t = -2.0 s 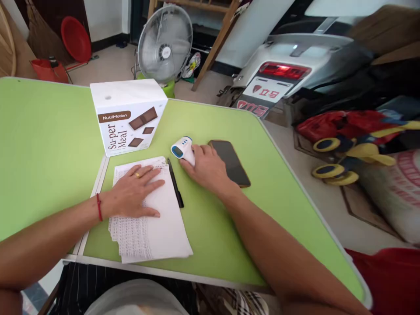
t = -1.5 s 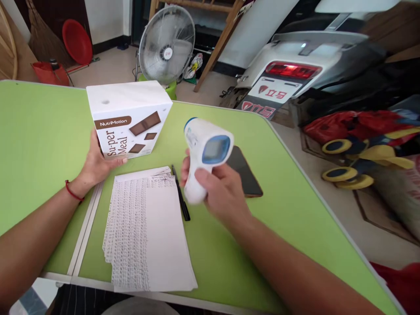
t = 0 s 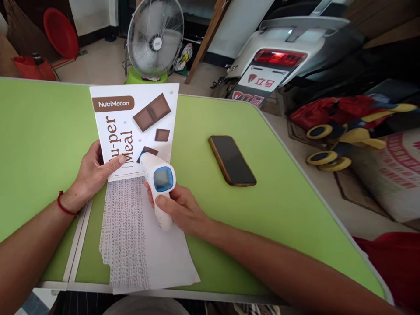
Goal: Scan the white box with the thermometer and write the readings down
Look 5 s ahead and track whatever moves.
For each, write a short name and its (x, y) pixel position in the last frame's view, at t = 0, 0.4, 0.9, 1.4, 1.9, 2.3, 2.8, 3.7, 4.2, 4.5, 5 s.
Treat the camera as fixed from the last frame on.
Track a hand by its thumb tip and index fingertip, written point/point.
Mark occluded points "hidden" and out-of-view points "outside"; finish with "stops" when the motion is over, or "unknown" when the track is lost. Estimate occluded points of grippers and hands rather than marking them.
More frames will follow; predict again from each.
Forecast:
white NutriMotion box: (135, 129) (135, 130) (133, 124) (130, 117) (127, 109) stops
white and blue infrared thermometer: (159, 186) (159, 185) (189, 153) (195, 145) (199, 152) stops
black pen: (179, 186) (179, 186) (179, 186) (179, 186) (179, 186) (195, 155) (194, 180) (192, 189) stops
right hand: (155, 198)/(148, 195) (155, 198)/(147, 191) (179, 163)/(179, 163) (192, 153)/(199, 151) (178, 175)/(181, 170) (194, 154)/(184, 145) (169, 179)/(158, 177) (161, 185)/(164, 190) stops

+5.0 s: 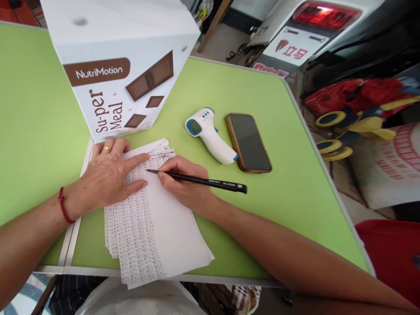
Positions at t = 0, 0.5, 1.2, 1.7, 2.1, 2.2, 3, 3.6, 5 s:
white NutriMotion box: (119, 69) (119, 69) (119, 69) (119, 69) (119, 69) (119, 69) (123, 87) (125, 96) (130, 98)
white and blue infrared thermometer: (209, 136) (209, 136) (209, 136) (209, 136) (209, 136) (209, 136) (202, 129) (182, 169) (162, 165)
black pen: (197, 179) (197, 180) (198, 181) (199, 181) (198, 184) (183, 184) (180, 209) stops
right hand: (161, 174)/(163, 179) (161, 174)/(164, 179) (161, 175)/(165, 180) (162, 174)/(166, 179) (166, 165)/(160, 165) (164, 164)/(157, 164) (198, 145)/(205, 137) (168, 190)/(161, 186) (148, 187)/(151, 181)

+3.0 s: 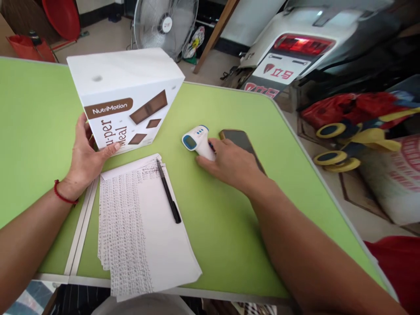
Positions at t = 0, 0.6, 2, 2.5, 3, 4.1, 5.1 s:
white NutriMotion box: (128, 109) (130, 117) (134, 118) (135, 119) (124, 101) (126, 98) (126, 98)
white and blue infrared thermometer: (201, 144) (179, 182) (162, 178) (167, 177) (185, 147) (192, 156) (192, 156)
black pen: (169, 191) (169, 191) (169, 191) (169, 191) (169, 191) (213, 199) (199, 188)
right hand: (198, 158)/(205, 151) (168, 201)/(163, 197) (150, 198)/(153, 193) (157, 193)/(159, 191) (181, 160)/(187, 153) (181, 185)/(171, 183) (163, 186)/(165, 190)

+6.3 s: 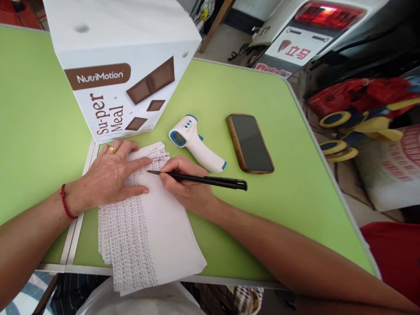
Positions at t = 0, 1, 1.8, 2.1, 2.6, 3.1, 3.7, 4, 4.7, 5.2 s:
white NutriMotion box: (121, 72) (121, 72) (121, 72) (121, 72) (121, 72) (121, 83) (121, 93) (126, 102) stops
white and blue infrared thermometer: (195, 143) (195, 143) (195, 143) (195, 143) (195, 143) (189, 137) (183, 172) (170, 170) (163, 172) (162, 172)
black pen: (198, 179) (199, 178) (202, 177) (201, 177) (177, 187) (175, 214) stops
right hand: (162, 175)/(165, 179) (164, 177)/(166, 181) (165, 175)/(167, 179) (164, 175)/(168, 180) (167, 169)/(153, 168) (185, 155)/(189, 141) (176, 194)/(166, 183) (164, 186)/(153, 179) (156, 193)/(149, 184) (154, 192)/(148, 185)

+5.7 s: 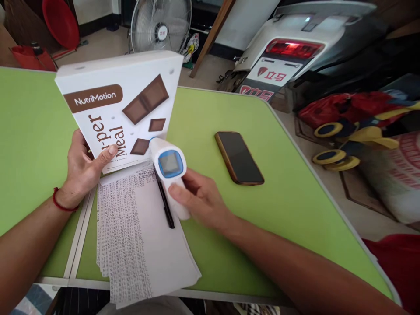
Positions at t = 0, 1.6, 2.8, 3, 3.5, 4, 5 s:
white and blue infrared thermometer: (171, 173) (184, 159) stops
black pen: (164, 198) (184, 181) (196, 190) (196, 190) (197, 189) (197, 189) (201, 187)
left hand: (120, 147)/(103, 130) (144, 200)/(151, 177) stops
right hand: (164, 188)/(158, 179) (167, 179)/(167, 161) (160, 186)/(160, 190) (160, 187)/(161, 190) (163, 186)/(162, 189) (162, 186)/(163, 190) (166, 184)/(166, 188)

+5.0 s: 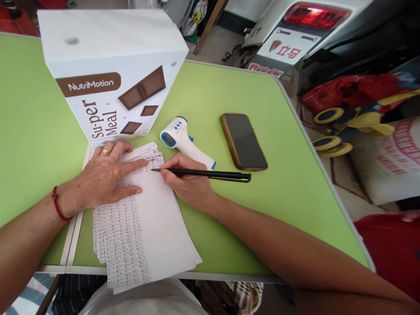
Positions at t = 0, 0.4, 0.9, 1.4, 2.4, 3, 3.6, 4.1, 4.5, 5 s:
white NutriMotion box: (113, 78) (113, 78) (113, 78) (113, 78) (114, 85) (129, 104) (132, 103) (132, 105) (132, 104) (131, 100)
white and blue infrared thermometer: (185, 144) (185, 144) (185, 144) (185, 144) (181, 132) (174, 175) (165, 175) stops
black pen: (201, 173) (199, 175) (199, 175) (187, 185) (172, 182) (172, 182) hidden hidden hidden hidden
left hand: (139, 186)/(146, 163) (138, 186)/(146, 162) (138, 186)/(146, 162) (135, 186)/(143, 162) (114, 130)/(95, 110) (121, 136)/(108, 127) (122, 137)/(109, 125) (124, 137)/(109, 125) (124, 137)/(109, 127) (123, 137)/(109, 128)
right hand: (164, 171)/(164, 175) (162, 173)/(163, 176) (163, 172)/(164, 175) (167, 167)/(155, 165) (175, 151)/(178, 143) (164, 186)/(150, 176) (149, 196)/(150, 182) (146, 193)/(156, 189) stops

